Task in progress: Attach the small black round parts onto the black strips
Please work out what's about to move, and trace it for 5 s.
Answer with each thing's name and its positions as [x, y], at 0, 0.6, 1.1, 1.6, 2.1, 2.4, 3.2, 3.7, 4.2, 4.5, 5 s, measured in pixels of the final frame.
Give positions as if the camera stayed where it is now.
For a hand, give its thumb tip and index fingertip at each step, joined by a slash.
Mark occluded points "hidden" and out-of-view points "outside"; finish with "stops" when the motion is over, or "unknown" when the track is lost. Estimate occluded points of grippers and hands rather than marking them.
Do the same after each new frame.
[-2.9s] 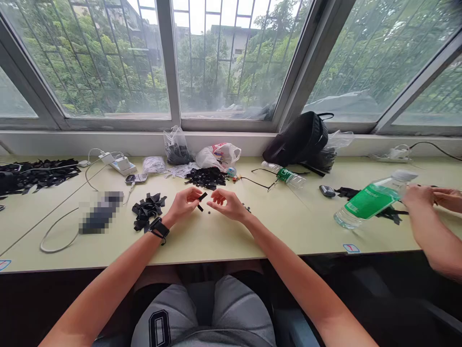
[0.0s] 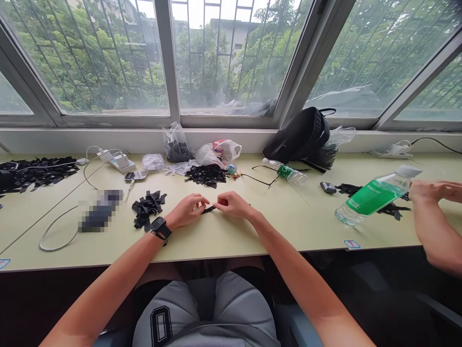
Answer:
small black round part: hidden hidden hidden hidden hidden hidden [238, 200] [211, 202] [210, 208] stops
left hand: [206, 209]/[211, 209] [209, 210]/[209, 211] [208, 210]/[210, 210] [208, 210]/[210, 208] [210, 213]/[210, 216] [212, 210]/[214, 209] [212, 216]/[217, 208] stops
right hand: [215, 207]/[225, 210] [214, 211]/[218, 211] [214, 209]/[219, 210] [214, 208]/[218, 209] [213, 207]/[220, 204] [216, 199]/[223, 198] [239, 202]/[242, 203] [214, 206]/[213, 205] [212, 209]/[212, 208] stops

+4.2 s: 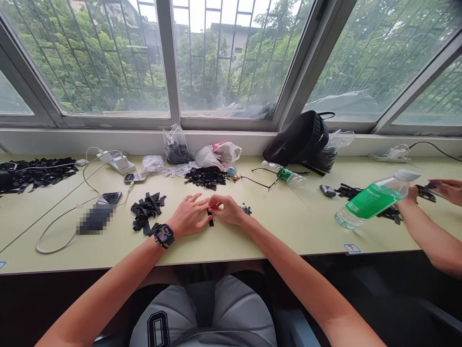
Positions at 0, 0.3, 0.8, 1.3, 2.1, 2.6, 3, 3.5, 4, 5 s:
black strip: [211, 218] [211, 217] [211, 217] [210, 215] [208, 204] [209, 204] [211, 205] [209, 192] hidden hidden
left hand: [211, 217]/[216, 209] [210, 217]/[215, 209] [211, 217]/[213, 211] [208, 214]/[209, 210] [211, 206]/[210, 203] [207, 205]/[206, 205] [209, 212]/[213, 213] [207, 209]/[211, 209] [180, 191]/[180, 192] [166, 193]/[165, 190]
right hand: [212, 210]/[212, 209] [212, 212]/[210, 211] [214, 212]/[210, 209] [216, 213]/[210, 210] [211, 206]/[211, 207] [212, 205]/[213, 205] [216, 207]/[212, 206] [213, 202]/[208, 201] [222, 192]/[218, 185] [227, 188]/[226, 188]

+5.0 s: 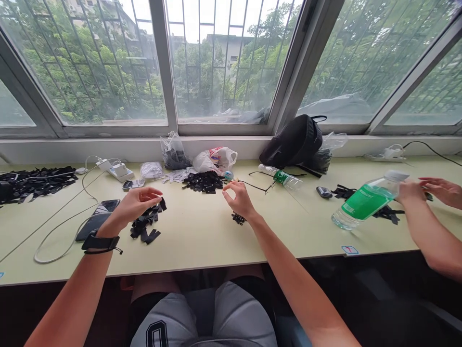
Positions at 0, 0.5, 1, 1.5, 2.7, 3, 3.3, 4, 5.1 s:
black strip: [162, 202] [199, 200] [194, 207] [197, 208] [200, 211] [199, 208] [204, 206] [205, 203] [209, 207]
small black round part: hidden hidden hidden [233, 214] [216, 217] [211, 217] stops
left hand: [163, 200]/[162, 197] [199, 197]/[198, 202] [198, 201]/[191, 208] [198, 202]/[196, 206] [203, 206]/[198, 210] [205, 206]/[204, 201] [205, 206]/[207, 204] stops
right hand: [224, 193]/[223, 192] [242, 205]/[242, 205] [239, 213]/[239, 213] [236, 217]/[237, 216] [203, 220]/[200, 209] [207, 206]/[206, 205] [211, 200]/[213, 199] [204, 212]/[206, 210] [213, 207]/[218, 211]

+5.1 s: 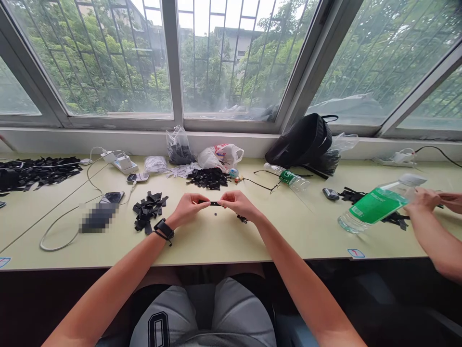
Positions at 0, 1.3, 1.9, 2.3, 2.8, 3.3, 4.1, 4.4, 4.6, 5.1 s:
black strip: [214, 203] [211, 214] [211, 212] [209, 210] [210, 209] [210, 211] stops
small black round part: hidden hidden hidden hidden hidden hidden hidden hidden [247, 205] [236, 194]
left hand: [212, 203]/[210, 202] [211, 219]/[216, 207] [212, 215]/[219, 206] [213, 214]/[219, 207] [214, 218]/[215, 202] [210, 214]/[214, 201] [214, 221]/[212, 201] stops
right hand: [218, 204]/[222, 207] [215, 208]/[224, 206] [219, 207]/[222, 209] [218, 212]/[211, 211] [219, 211]/[215, 214] [245, 202]/[244, 203] [245, 205]/[247, 206] [246, 207]/[248, 206] [246, 207]/[248, 206] [234, 194]/[238, 194]

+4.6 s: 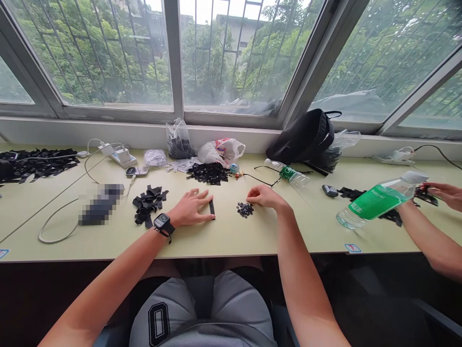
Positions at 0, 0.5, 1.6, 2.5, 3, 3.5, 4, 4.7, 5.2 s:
black strip: [212, 207] [212, 208] [212, 210] [212, 209] [213, 210] [210, 204] [216, 195] [213, 201] [213, 201]
small black round part: [247, 200] [237, 189] [211, 203] hidden hidden hidden hidden hidden hidden
left hand: [214, 218]/[215, 198] [215, 218]/[216, 198] [215, 219]/[217, 201] [211, 216]/[216, 200] [208, 216]/[216, 202] [209, 202]/[214, 196] [209, 194]/[205, 188] [216, 202]/[214, 202] [211, 202]/[209, 204]
right hand: [246, 202]/[248, 201] [235, 189]/[238, 189] [214, 206]/[211, 203] [213, 214]/[211, 211] [212, 215]/[211, 213] [217, 210]/[211, 208] [215, 198]/[216, 189] [216, 200]/[216, 191] [218, 200]/[216, 199]

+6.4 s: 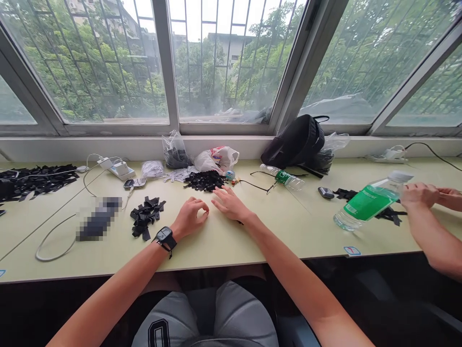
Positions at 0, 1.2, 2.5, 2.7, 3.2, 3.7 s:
black strip: hidden [159, 206] [212, 207] [211, 209] [213, 213] [212, 214]
small black round part: hidden [236, 212] [212, 214] [212, 214] hidden hidden
left hand: [207, 214]/[210, 215] [156, 204]/[158, 203] [213, 207]/[213, 208] [212, 208]/[209, 207] [212, 213]/[210, 211] [210, 215]/[212, 213]
right hand: [213, 202]/[212, 195] [238, 213]/[239, 212] [213, 206]/[216, 210] [216, 208]/[220, 212] [217, 213]/[222, 216] [216, 212]/[221, 211]

